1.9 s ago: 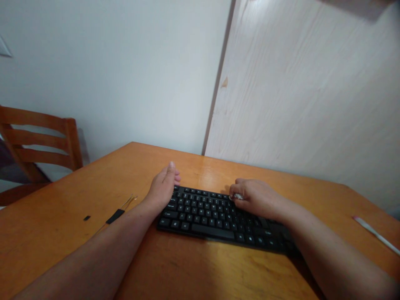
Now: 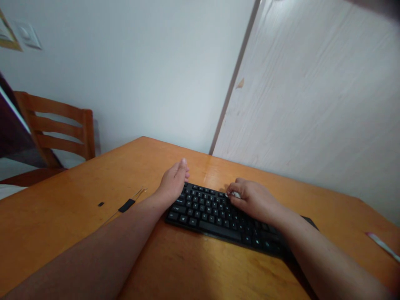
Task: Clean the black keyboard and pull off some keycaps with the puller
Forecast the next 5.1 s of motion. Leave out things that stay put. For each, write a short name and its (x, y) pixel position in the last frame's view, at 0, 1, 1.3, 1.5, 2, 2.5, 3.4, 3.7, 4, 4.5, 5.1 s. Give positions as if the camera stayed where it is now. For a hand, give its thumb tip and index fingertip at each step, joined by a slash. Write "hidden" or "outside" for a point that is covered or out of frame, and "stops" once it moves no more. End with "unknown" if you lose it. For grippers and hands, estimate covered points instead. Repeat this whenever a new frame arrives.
crumpled white cleaning wipe: (235, 194) (224, 192) (222, 190) (222, 189) (215, 183) (211, 183) (203, 183) (209, 176) (215, 181) (215, 179) (213, 173)
left hand: (184, 160)/(189, 172) (184, 161)/(189, 173) (184, 162)/(189, 173) (184, 162)/(189, 172) (184, 161)/(189, 172) (183, 162)/(189, 173) (181, 160)/(188, 172) (183, 161)/(189, 172) (186, 159)/(191, 168) (205, 158)/(204, 180) (207, 153)/(211, 168)
right hand: (235, 198)/(230, 198) (225, 196)/(222, 198) (222, 194)/(219, 195) (222, 194)/(219, 196) (214, 188)/(213, 190) (210, 187)/(208, 189) (202, 189)/(200, 191) (202, 181)/(202, 183) (206, 171)/(209, 174) (209, 168)/(210, 171) (216, 157)/(208, 153)

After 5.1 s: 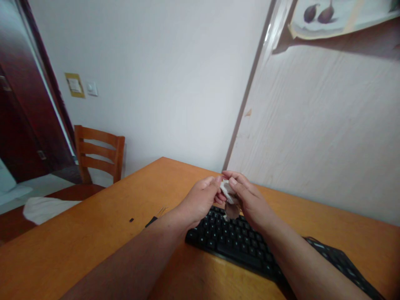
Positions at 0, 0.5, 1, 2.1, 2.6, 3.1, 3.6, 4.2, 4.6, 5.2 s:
crumpled white cleaning wipe: (229, 195) (231, 189) (233, 186) (229, 194) (231, 194) (229, 195) (227, 194) (232, 191) (230, 191) (230, 193)
left hand: (224, 176)/(227, 189) (228, 185)/(224, 197) (226, 184)/(224, 189) (223, 189)/(229, 192) (229, 193)/(227, 184) (224, 187)/(218, 187) (219, 188)/(214, 184) (222, 190)/(229, 188) (220, 190)/(221, 196) (221, 186)/(222, 197)
right hand: (232, 180)/(224, 176) (236, 175)/(228, 173) (234, 180)/(237, 178) (232, 210)/(216, 194) (232, 206)/(225, 201) (222, 206)/(222, 186) (222, 199)/(220, 195) (227, 193)/(226, 198) (225, 195)/(222, 193) (224, 197)/(218, 191)

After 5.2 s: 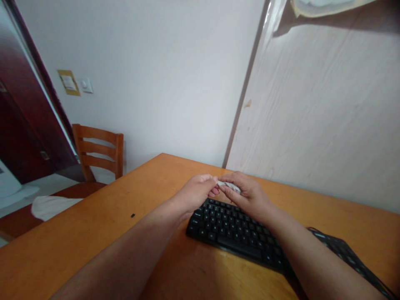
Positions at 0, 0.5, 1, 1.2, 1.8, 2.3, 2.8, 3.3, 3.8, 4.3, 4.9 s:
crumpled white cleaning wipe: (229, 187) (229, 192) (224, 201) (220, 201) (206, 197) (213, 197) (210, 192) (212, 192) (210, 196) (210, 197) (203, 193)
left hand: (219, 179)/(221, 190) (202, 171)/(208, 182) (193, 172)/(208, 183) (193, 172)/(209, 182) (191, 171)/(207, 179) stops
right hand: (223, 190)/(218, 185) (223, 193)/(220, 194) (223, 205)/(220, 207) (220, 204)/(219, 206) (205, 201)/(204, 204) (212, 202)/(211, 202) (207, 198)/(205, 199) (209, 197)/(208, 201) (209, 202)/(210, 205) (210, 203)/(210, 206) (200, 201)/(196, 203)

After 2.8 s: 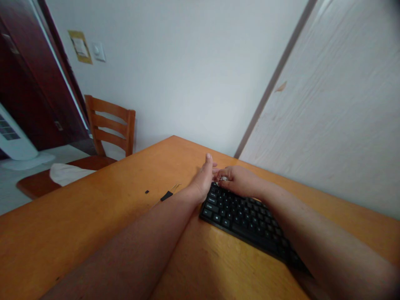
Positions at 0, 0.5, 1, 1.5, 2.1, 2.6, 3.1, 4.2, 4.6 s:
crumpled white cleaning wipe: (224, 179) (226, 180) (225, 183) (224, 184) (217, 179) (219, 185) (231, 188) (257, 198) (264, 202)
right hand: (221, 185)/(218, 186) (223, 184)/(222, 188) (223, 189)/(224, 192) (224, 190)/(224, 193) (214, 187)/(209, 188) (218, 191)/(212, 187) (230, 195)/(231, 200) (259, 209)/(258, 211) (266, 211)/(265, 214)

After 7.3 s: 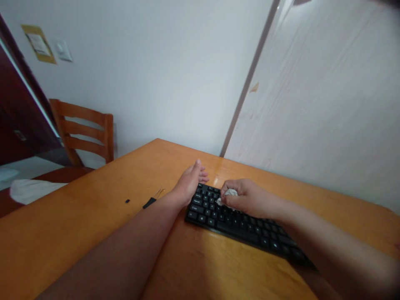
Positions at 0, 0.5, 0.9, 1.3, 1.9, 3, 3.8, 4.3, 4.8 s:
crumpled white cleaning wipe: (229, 195) (202, 187) (205, 190) (215, 194) (228, 199) (259, 211) (278, 216) (290, 220) (280, 202)
left hand: (198, 159)/(205, 169) (193, 158)/(205, 168) (193, 158)/(205, 168) (194, 158)/(205, 169) (195, 157)/(205, 168) (195, 158)/(204, 168) (196, 159)/(204, 168) (196, 159)/(204, 168) (219, 165)/(217, 167)
right hand: (225, 201)/(225, 203) (201, 196)/(196, 194) (204, 198)/(200, 195) (216, 202)/(214, 203) (230, 207)/(230, 207) (260, 219)/(261, 220) (277, 225)/(280, 226) (289, 229)/(293, 229) (268, 202)/(271, 206)

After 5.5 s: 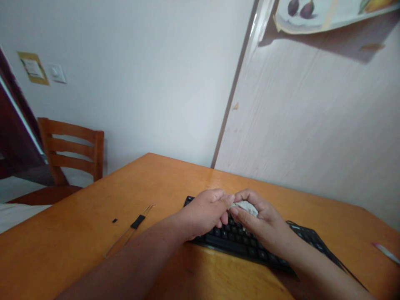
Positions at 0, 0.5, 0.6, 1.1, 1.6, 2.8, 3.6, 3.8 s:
crumpled white cleaning wipe: (246, 208) (243, 214) (242, 213) (242, 212) (245, 223) (244, 208) (244, 210) (237, 213)
left hand: (236, 196)/(230, 213) (234, 195)/(224, 217) (230, 191)/(221, 220) (234, 196)/(227, 218) (242, 200)/(240, 217) (231, 190)/(227, 203) (223, 189)/(219, 203) (201, 175)/(199, 187)
right hand: (234, 210)/(235, 208) (234, 216)/(233, 219) (235, 215)/(233, 216) (232, 216)/(233, 217) (251, 199)/(227, 193) (237, 204)/(238, 213) (236, 211)/(233, 211) (230, 213)/(229, 217)

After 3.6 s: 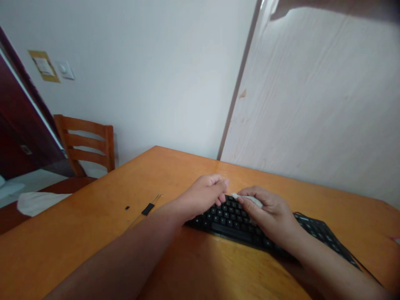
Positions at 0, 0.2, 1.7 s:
crumpled white cleaning wipe: (249, 200) (242, 203) (205, 213)
left hand: (228, 180)/(224, 193) (205, 166)/(204, 177) (196, 167)/(200, 181)
right hand: (241, 201)/(237, 201) (235, 203)/(233, 206) (213, 213)/(213, 216)

